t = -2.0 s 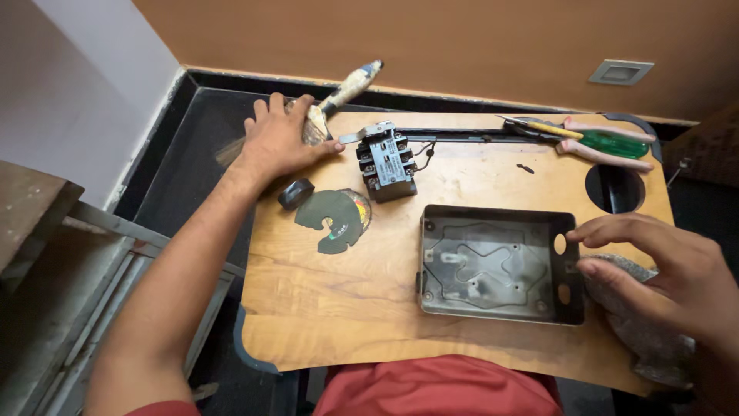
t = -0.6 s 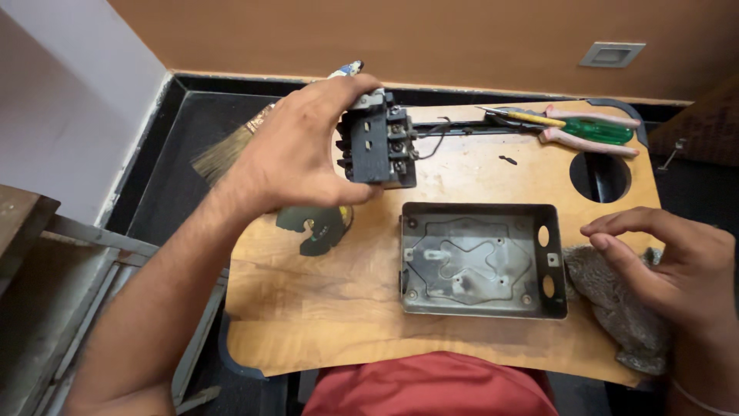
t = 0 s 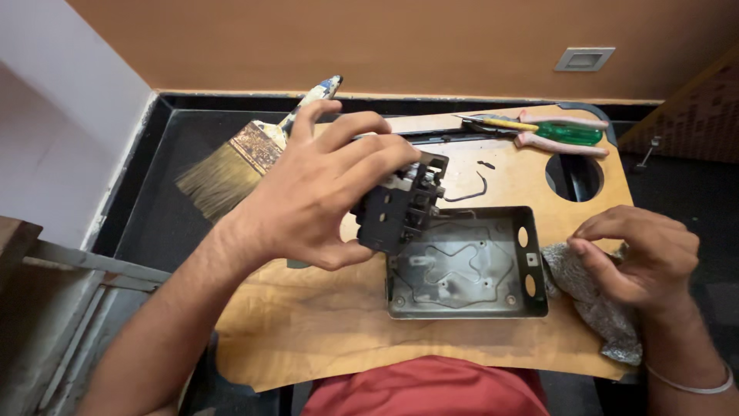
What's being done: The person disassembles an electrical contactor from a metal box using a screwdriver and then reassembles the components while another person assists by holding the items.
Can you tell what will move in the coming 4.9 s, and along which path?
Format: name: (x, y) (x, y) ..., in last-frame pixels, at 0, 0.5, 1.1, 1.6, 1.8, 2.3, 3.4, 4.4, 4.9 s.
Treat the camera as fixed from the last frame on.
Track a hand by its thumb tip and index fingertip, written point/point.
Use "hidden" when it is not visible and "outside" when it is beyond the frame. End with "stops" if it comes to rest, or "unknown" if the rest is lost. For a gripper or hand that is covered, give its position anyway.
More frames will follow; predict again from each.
black electrical contactor: (401, 203) (546, 207) (523, 186) (518, 223) (550, 216) (519, 227) (504, 206) (494, 193) (485, 191)
open metal box: (466, 263) (466, 263) (466, 263) (447, 245) (457, 244) (454, 250) (475, 281) stops
left hand: (373, 240)/(412, 152) (538, 226)/(516, 169) (398, 91)/(400, 90) (385, 313)/(372, 182) (400, 320)/(387, 188) (374, 260)/(419, 154) (464, 259)/(435, 163) (474, 237)/(447, 158) (474, 229)/(439, 162)
right hand: (573, 231)/(583, 233) (525, 252)/(524, 125) (516, 252)/(529, 122) (509, 280)/(515, 168) (535, 270)/(546, 152) (529, 275)/(488, 170) (530, 245)/(458, 156) (524, 213)/(496, 154) (529, 216)/(516, 153)

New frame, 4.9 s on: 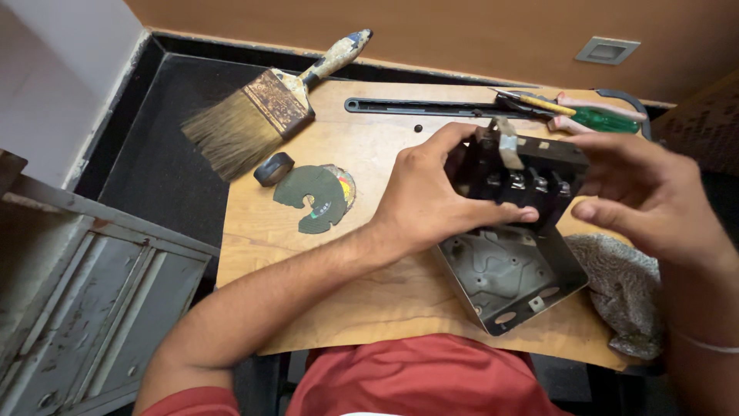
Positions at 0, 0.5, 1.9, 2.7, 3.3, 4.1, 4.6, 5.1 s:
black electrical contactor: (520, 179) (528, 190) (510, 245) (510, 248) stops
open metal box: (508, 266) (508, 266) (508, 266) (508, 266) (508, 266) (497, 237) stops
left hand: (524, 216)/(488, 142) (528, 235)/(494, 144) (489, 291)/(470, 216) (474, 280)/(471, 218) (448, 286)/(463, 216) (444, 294)/(468, 218) (458, 310)/(463, 217) (461, 309)/(464, 213)
right hand: (579, 207)/(573, 141) (568, 229)/(570, 149) (557, 267)/(529, 213) (551, 267)/(526, 219) (549, 268)/(523, 218) (549, 269)/(523, 219) (550, 273)/(521, 220) (553, 273)/(522, 217)

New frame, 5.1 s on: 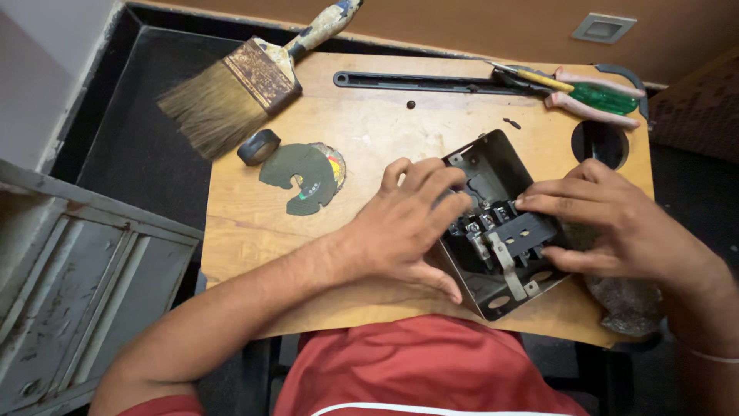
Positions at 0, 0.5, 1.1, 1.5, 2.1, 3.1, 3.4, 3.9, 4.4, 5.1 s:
black electrical contactor: (506, 239) (509, 237) (513, 249) (519, 258) (526, 264) (519, 220) (515, 226) (515, 224) (508, 225) (508, 211)
open metal box: (497, 225) (493, 224) (504, 230) (509, 231) (512, 241) (491, 201) (492, 200) (494, 204) (499, 207) (500, 206)
left hand: (459, 297)/(464, 198) (457, 287)/(452, 170) (458, 284)/(465, 178) (458, 282)/(465, 189) (460, 282)/(466, 190) (467, 265)/(439, 230) (466, 259)/(437, 242) (477, 263)/(440, 242) (473, 270)/(454, 206) (482, 278)/(456, 176)
right hand: (552, 260)/(522, 203) (545, 269)/(529, 194) (563, 258)/(538, 214) (564, 267)/(556, 226) (575, 278)/(555, 235) (539, 252)/(564, 196) (531, 261)/(566, 216) (516, 261)/(569, 234) (491, 261)/(561, 252) (490, 252)/(550, 235)

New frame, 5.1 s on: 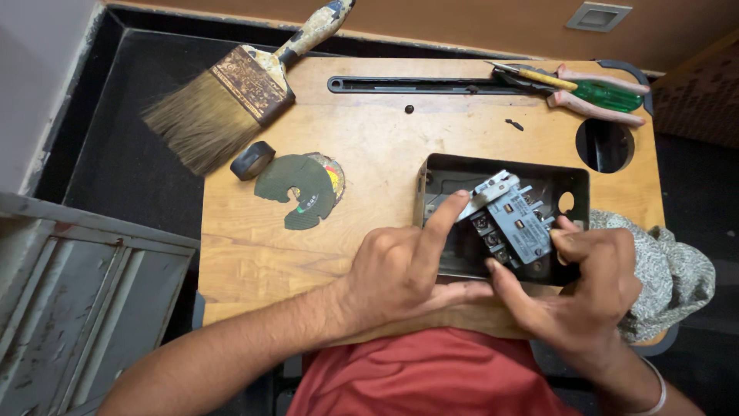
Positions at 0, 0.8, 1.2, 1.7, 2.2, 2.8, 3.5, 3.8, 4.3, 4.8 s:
black electrical contactor: (510, 224) (526, 232) (510, 221) (498, 224) (507, 220) (509, 216) stops
open metal box: (502, 218) (503, 223) (501, 223) (503, 223) (502, 224) (507, 224) (516, 226) stops
green-handled screwdriver: (572, 87) (572, 87) (572, 87) (572, 87) (572, 87) (572, 87) (579, 85) (607, 71) (733, 124) (719, 113)
left hand: (485, 295)/(455, 191) (482, 301)/(478, 206) (470, 268)/(472, 208) (464, 265)/(463, 220) (476, 286)/(452, 206) (480, 282)/(466, 195) (486, 253)/(484, 190) (509, 273)/(496, 168) (511, 279)/(494, 171) (517, 277)/(500, 173)
right hand: (493, 264)/(555, 247) (574, 247)/(541, 195) (548, 208)/(499, 186) (548, 278)/(511, 167) (529, 270)/(521, 168) (609, 228)/(629, 121) (609, 103)/(610, 80) (629, 90)/(648, 69) outside outside

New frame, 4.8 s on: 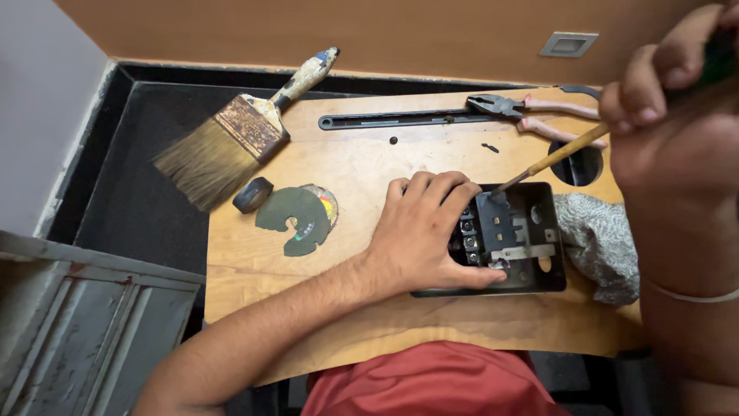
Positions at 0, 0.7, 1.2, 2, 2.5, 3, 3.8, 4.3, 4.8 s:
green-handled screwdriver: (608, 127) (607, 144) (591, 147) (565, 145) (569, 140) (552, 135) (583, 131) (589, 169) (592, 168)
right hand: (690, 69)/(636, 65) (710, 96)/(656, 97) (727, 72)/(666, 97) (699, 36)/(634, 85) (709, 27)/(653, 91) outside/(651, 49) outside/(737, 76) outside outside

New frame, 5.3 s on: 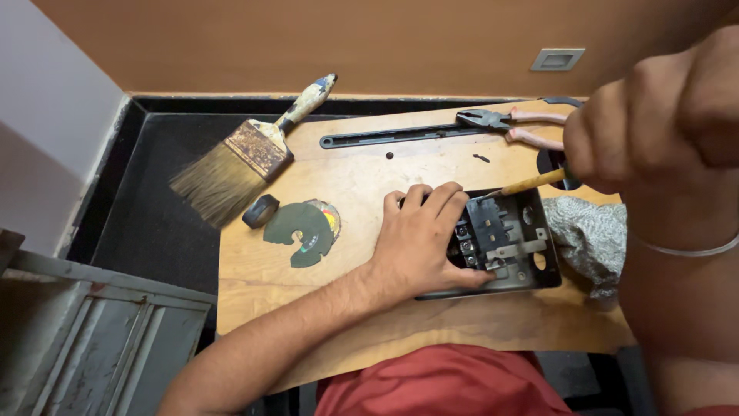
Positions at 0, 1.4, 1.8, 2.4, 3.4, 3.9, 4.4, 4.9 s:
green-handled screwdriver: (562, 174) (576, 142) hidden hidden (553, 136) (553, 139) (552, 128) (565, 138)
left hand: (483, 282)/(461, 197) (437, 222)/(462, 188) (455, 267)/(456, 201) (476, 284)/(456, 203) (491, 287)/(467, 196) stops
right hand: (738, 50)/(707, 103) (619, 63)/(600, 69) unknown

